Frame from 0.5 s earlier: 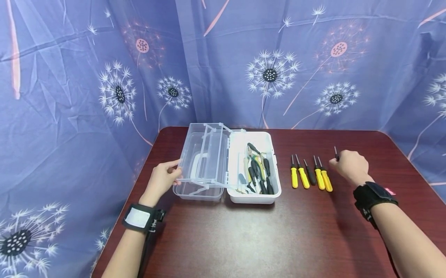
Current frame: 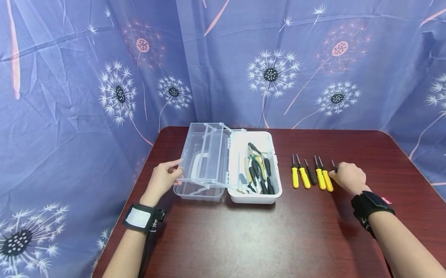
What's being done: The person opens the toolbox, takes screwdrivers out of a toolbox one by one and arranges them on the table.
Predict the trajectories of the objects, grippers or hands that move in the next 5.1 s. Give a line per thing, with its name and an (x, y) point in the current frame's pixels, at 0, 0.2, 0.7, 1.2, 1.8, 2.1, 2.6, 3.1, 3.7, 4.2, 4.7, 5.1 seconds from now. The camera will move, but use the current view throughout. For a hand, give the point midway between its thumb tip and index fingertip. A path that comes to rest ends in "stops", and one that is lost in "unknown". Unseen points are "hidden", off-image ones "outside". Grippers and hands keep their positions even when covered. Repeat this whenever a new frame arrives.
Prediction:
left hand: (184, 164) (184, 164) (184, 164) (184, 164) (184, 164) (184, 164) (184, 164) (184, 164) (185, 164) (179, 162) (181, 180) (179, 180)
right hand: (337, 177) (338, 178) (338, 180) (339, 176) (330, 164) (313, 163) (283, 155) (275, 161) stops

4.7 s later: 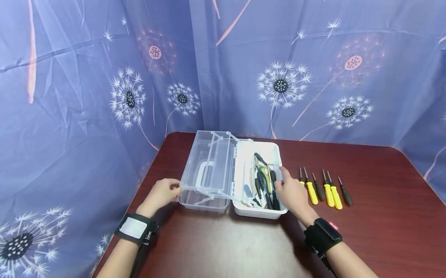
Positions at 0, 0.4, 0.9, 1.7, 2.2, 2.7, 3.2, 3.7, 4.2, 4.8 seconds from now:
white plastic toolbox with clear lid: (242, 177) (242, 177) (245, 174) (247, 171) (247, 170) (251, 171) (257, 172) (259, 175) stops
left hand: (185, 187) (183, 187) (187, 169) (196, 161) (213, 156) (226, 151) (246, 154) (255, 159) (262, 163) (271, 166)
right hand: (282, 173) (283, 173) (283, 173) (283, 173) (286, 172) (286, 179) (288, 188) stops

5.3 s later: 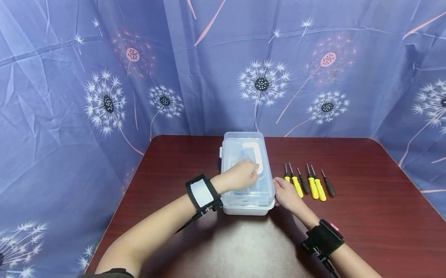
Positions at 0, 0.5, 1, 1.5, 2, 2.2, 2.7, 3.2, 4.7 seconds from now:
left hand: (260, 173) (256, 169) (233, 164) stops
right hand: (274, 185) (274, 185) (277, 169) (268, 167) (278, 162) (276, 159) (273, 160) (272, 162) (273, 166)

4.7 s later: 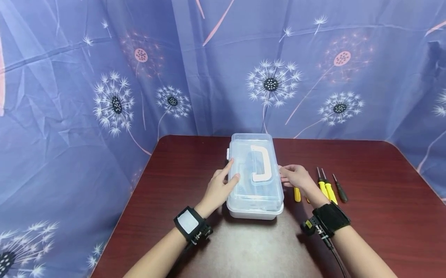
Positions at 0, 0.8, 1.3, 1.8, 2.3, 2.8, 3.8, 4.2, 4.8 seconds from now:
white plastic toolbox with clear lid: (254, 178) (254, 178) (254, 178) (245, 176) (230, 173) (220, 170) (200, 164) (191, 163) (183, 160)
left hand: (238, 166) (236, 164) (238, 167) (230, 165) (215, 162) (204, 159) (184, 153) (176, 151) (168, 149)
right hand: (282, 169) (282, 164) (277, 166) (267, 165) (253, 162) (241, 160) (220, 154) (212, 151) (204, 149)

